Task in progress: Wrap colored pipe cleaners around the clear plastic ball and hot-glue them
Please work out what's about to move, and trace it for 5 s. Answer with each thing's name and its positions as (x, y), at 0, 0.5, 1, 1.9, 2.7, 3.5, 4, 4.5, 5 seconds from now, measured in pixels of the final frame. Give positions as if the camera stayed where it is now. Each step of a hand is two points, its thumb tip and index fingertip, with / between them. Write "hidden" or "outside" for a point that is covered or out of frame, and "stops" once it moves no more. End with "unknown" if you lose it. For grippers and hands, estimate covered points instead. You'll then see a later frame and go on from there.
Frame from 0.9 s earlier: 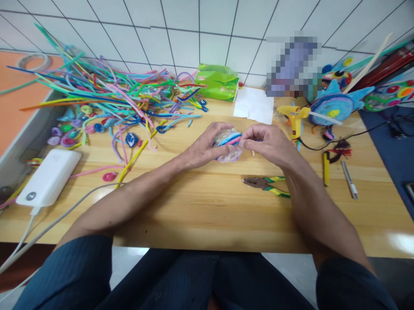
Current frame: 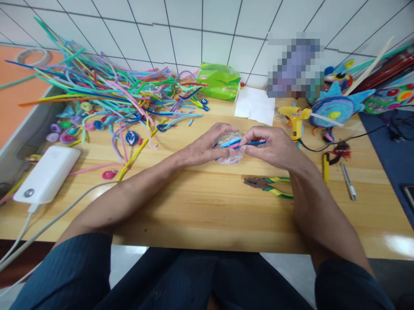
left hand: (236, 154)/(239, 134) (235, 153)/(237, 133) (236, 155)/(237, 134) (233, 150)/(232, 133) (234, 150)/(232, 133) (231, 149)/(233, 133) (232, 153)/(235, 134) (233, 150)/(231, 134) (232, 145)/(235, 131)

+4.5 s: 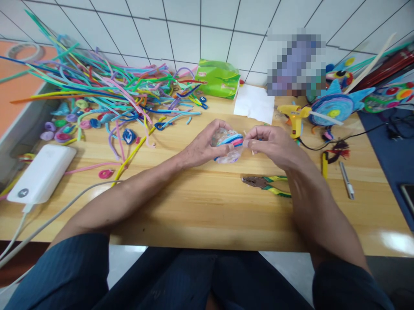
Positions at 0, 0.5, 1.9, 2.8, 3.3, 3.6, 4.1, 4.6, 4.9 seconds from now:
right hand: (236, 145)/(244, 146) (240, 141)/(244, 143) (235, 143)/(232, 143) (240, 139)/(242, 142) (240, 140)/(243, 144) (241, 140)/(243, 146) (240, 140)/(241, 143) (237, 142)/(239, 146) (237, 141)/(237, 145)

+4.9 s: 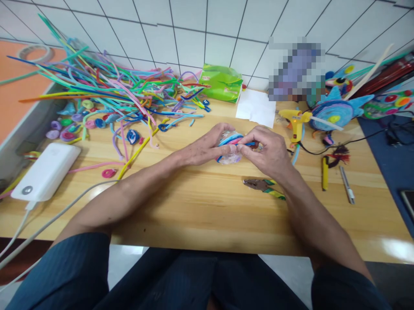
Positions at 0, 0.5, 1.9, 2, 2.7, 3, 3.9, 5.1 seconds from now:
clear plastic ball wrapped with blue and pink pipe cleaners: (229, 147) (230, 146) (231, 147) (231, 147) (231, 146) (231, 147) (232, 147) (237, 152)
left hand: (238, 148)/(234, 134) (235, 146)/(233, 133) (237, 148)/(232, 132) (237, 148)/(232, 132) (239, 149)/(234, 131) (239, 148)/(235, 132) (237, 145)/(236, 132) (236, 168)/(249, 142)
right hand: (239, 144)/(239, 148) (242, 140)/(244, 146) (238, 143)/(244, 147) (239, 143)/(244, 147) (238, 142)/(245, 146) (237, 142)/(248, 147) (237, 139)/(236, 131) (239, 134)/(239, 137)

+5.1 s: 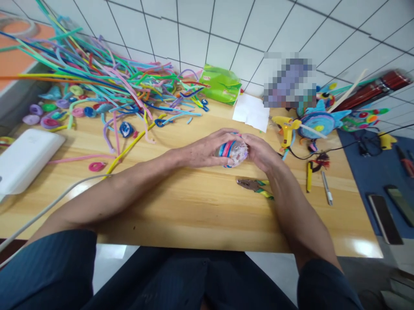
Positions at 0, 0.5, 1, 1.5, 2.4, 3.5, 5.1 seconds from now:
left hand: (232, 167)/(245, 143) (232, 166)/(246, 142) (232, 169)/(246, 144) (236, 168)/(247, 141) (237, 154)/(248, 140) (234, 147)/(243, 136) (232, 147)/(234, 132)
right hand: (237, 135)/(235, 138) (246, 136)/(237, 135) (245, 138)/(242, 138) (237, 143)/(237, 137) (234, 146)/(237, 136) (231, 156)/(234, 134) (279, 130)/(285, 133)

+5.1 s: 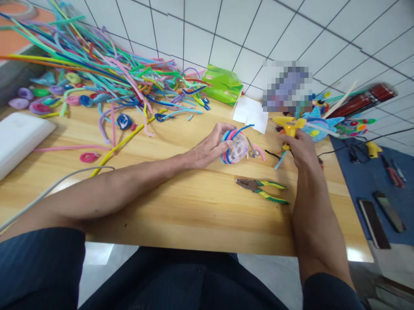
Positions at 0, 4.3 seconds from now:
yellow hot glue gun: (289, 127) (280, 146)
right hand: (278, 132)/(283, 136) (266, 155)/(266, 159)

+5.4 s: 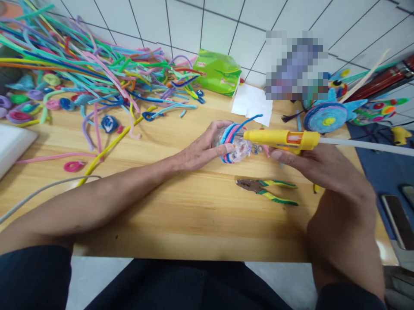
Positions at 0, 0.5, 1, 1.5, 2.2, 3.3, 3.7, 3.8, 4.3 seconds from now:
yellow hot glue gun: hidden (286, 142) (286, 142) (286, 142) (284, 142) (296, 127) (297, 125) stops

